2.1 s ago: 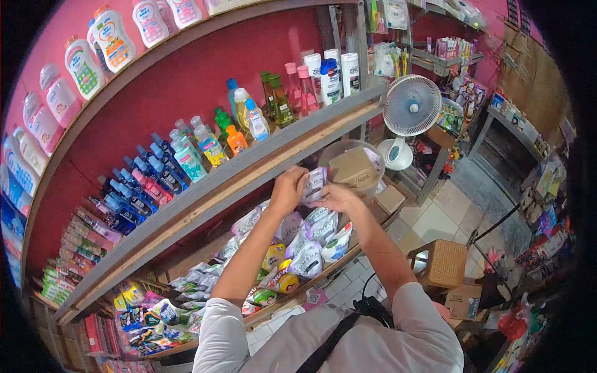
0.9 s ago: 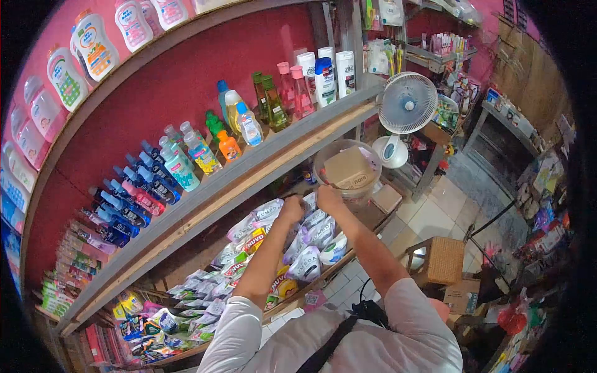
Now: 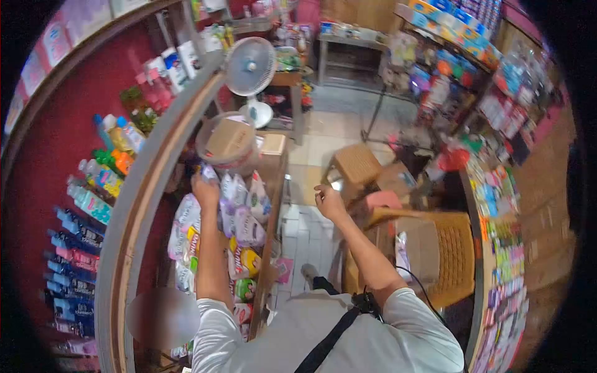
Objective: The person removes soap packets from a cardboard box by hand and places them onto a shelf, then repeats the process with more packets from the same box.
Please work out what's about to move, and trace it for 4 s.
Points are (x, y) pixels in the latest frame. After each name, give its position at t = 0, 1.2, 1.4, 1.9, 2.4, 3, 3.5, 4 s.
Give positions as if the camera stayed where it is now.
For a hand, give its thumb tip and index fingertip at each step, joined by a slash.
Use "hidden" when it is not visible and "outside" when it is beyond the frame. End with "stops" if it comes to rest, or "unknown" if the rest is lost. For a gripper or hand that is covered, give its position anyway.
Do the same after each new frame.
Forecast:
white and red Giv soap pouch: hidden (380, 250) (380, 250) (380, 250) (380, 249) (408, 243) (418, 264) (419, 268)
left hand: (210, 179)/(199, 171) (405, 281)/(404, 278) (408, 273)/(406, 270) (392, 254)/(385, 253) (381, 254)/(374, 254) (410, 245)/(406, 247) (406, 250)/(402, 253) (379, 247)/(374, 241)
right hand: (319, 196)/(317, 189) (418, 294)/(417, 295) (414, 290)/(413, 291) (411, 283)/(410, 283) (413, 282)/(410, 279) (419, 269)/(418, 270) (425, 266)/(419, 270) (424, 270)/(422, 274)

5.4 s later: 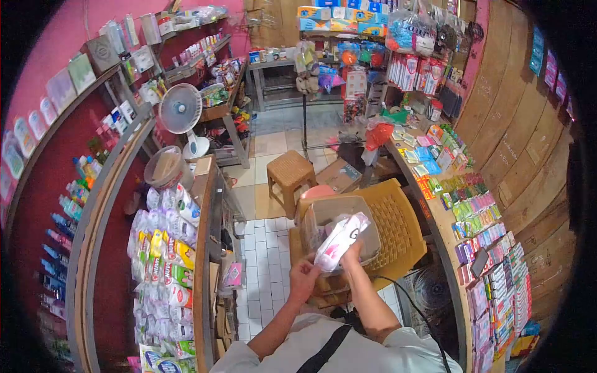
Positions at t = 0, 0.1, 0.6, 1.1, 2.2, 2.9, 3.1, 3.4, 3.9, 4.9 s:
white and red Giv soap pouch: (349, 233) (341, 232) (303, 221) (276, 280) (198, 192) (196, 175) (190, 177) (190, 185) (192, 189) (191, 184)
white and pink Giv soap pouch: (333, 249) (326, 253) (285, 261) (255, 292) (189, 293) (191, 215) (193, 195) (198, 190) (200, 187) (190, 193)
left hand: (319, 264)/(314, 265) (308, 266)/(297, 256) (255, 256)/(259, 252) (235, 292)/(237, 288) (177, 291)/(181, 289) (181, 216)/(185, 216) (183, 197)/(189, 203) (189, 194)/(193, 196) (192, 190)/(194, 193) (179, 194)/(183, 196)
right hand: (354, 227)/(345, 226) (350, 227)/(342, 231) (308, 219)/(310, 235) (269, 276)/(282, 280) (194, 183)/(204, 182) (196, 164)/(196, 166) (191, 165)/(189, 168) (188, 172)/(185, 175) (188, 178)/(188, 180) (234, 205)/(232, 206)

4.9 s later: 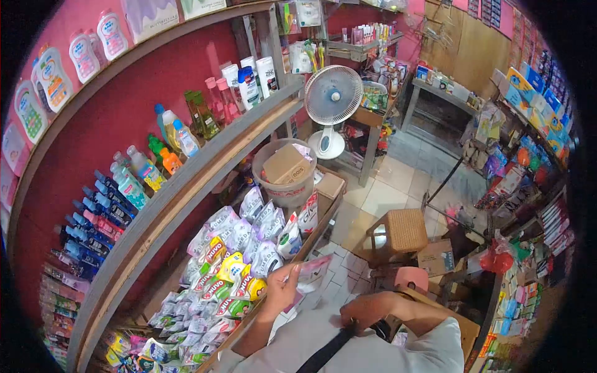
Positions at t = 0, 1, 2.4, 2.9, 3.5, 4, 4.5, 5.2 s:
white and pink Giv soap pouch: (312, 273) (316, 246) (300, 196) (297, 201) stops
left hand: (297, 268)/(300, 268) (306, 237)/(310, 235) (292, 195)/(291, 195) (293, 198)/(290, 198) (295, 198)/(293, 198) (294, 198)/(289, 190) (308, 316)/(305, 309) (368, 359)/(369, 356)
right hand: (357, 335)/(353, 327) (360, 338)/(358, 338) (308, 191)/(311, 189) (316, 184)/(315, 190) (343, 223)/(339, 228) (351, 287)/(355, 292) (354, 328)/(357, 329) (386, 372)/(390, 369)

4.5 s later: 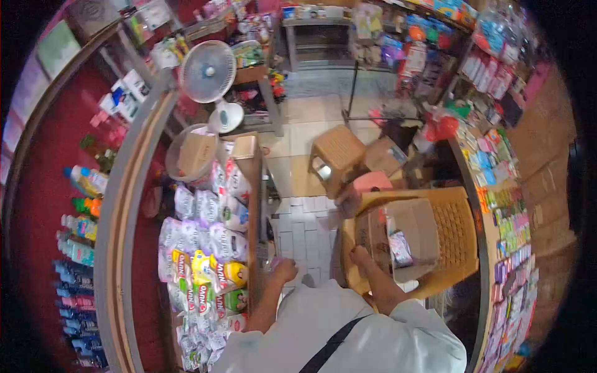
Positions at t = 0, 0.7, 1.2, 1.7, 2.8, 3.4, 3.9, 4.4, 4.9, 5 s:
white and lilac soap pouch: hidden (385, 257) (385, 257) (385, 257) (416, 255) (422, 254) (413, 235) (394, 239) (318, 291) (326, 300)
white and lilac soap pouch: hidden hidden hidden hidden (396, 255) (397, 252) (440, 257) (405, 316) (338, 363) (324, 371)
left hand: (298, 269)/(292, 265) (379, 272)/(378, 269) (412, 265)/(410, 264) (384, 258)/(377, 258) (414, 241)/(413, 246) (397, 256)/(394, 256) (443, 273)/(441, 268) (410, 337)/(391, 325) (325, 360)/(322, 356) (311, 369)/(311, 364)
right hand: (349, 254)/(352, 254) (406, 274)/(408, 269) (411, 277)/(413, 279) (429, 268)/(430, 271) (435, 253)/(433, 252) (437, 248)/(436, 256) (430, 241)/(424, 239) (406, 265)/(391, 269) (324, 315)/(336, 307) (325, 319)/(336, 305)

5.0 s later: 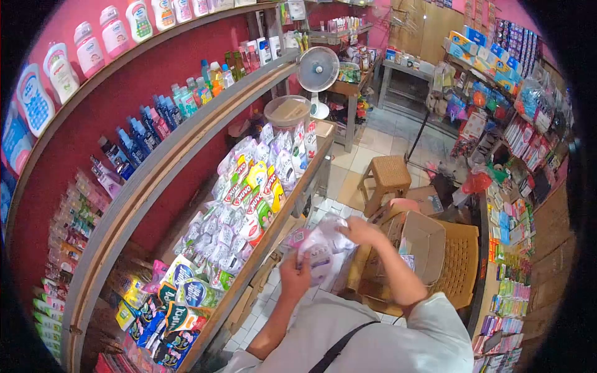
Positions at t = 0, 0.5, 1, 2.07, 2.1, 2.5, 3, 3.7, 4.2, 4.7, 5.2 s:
white and lilac soap pouch: (338, 235) (354, 171) (329, 133) (318, 133) stops
white and lilac soap pouch: (317, 257) (289, 221) (301, 171) (296, 145) (296, 143) (290, 115) (278, 103) (273, 125) (257, 130) (257, 142) (262, 135)
left hand: (306, 255)/(306, 256) (279, 224)/(279, 221) (294, 173)/(292, 173) (288, 142)/(287, 143) (288, 139)/(287, 140) (281, 101)/(280, 100) (267, 108)/(259, 104) (281, 141)/(280, 142) (278, 141)/(278, 141) (242, 133)/(235, 133) (258, 137)/(254, 139)
right hand: (336, 227)/(347, 229) (352, 153)/(356, 149) (332, 114)/(336, 117) (311, 115)/(313, 113) (308, 116)/(310, 112) (288, 107)/(282, 113) (284, 92)/(286, 92) (276, 115)/(277, 116) (277, 131)/(278, 132) (281, 136)/(280, 137) (277, 129)/(277, 131)

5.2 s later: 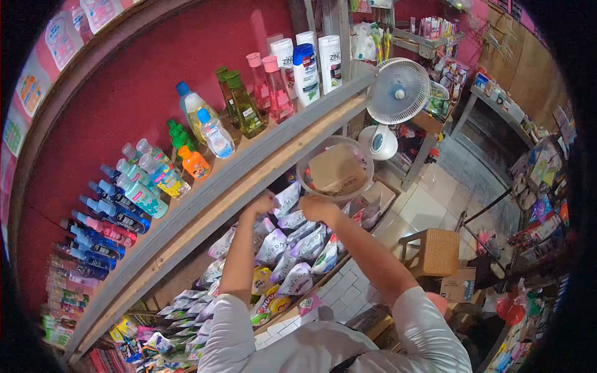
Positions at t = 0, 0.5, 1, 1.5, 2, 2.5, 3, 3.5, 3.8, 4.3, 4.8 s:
white and lilac soap pouch: (292, 220) (293, 219) (294, 221) (308, 215) (308, 215) hidden hidden hidden hidden hidden hidden
left hand: (278, 207)/(274, 204) (277, 212)/(275, 208) (289, 204)/(284, 200) (300, 210)/(294, 203) (293, 218)/(291, 205) (299, 326)/(296, 314) outside/(267, 370) outside/(244, 370) outside/(289, 370) outside (376, 365)/(375, 359)
right hand: (306, 210)/(306, 209) (306, 211)/(305, 211) (310, 206)/(307, 205) (333, 206)/(329, 202) (378, 250)/(375, 243) (380, 348)/(382, 344) outside outside outside outside outside

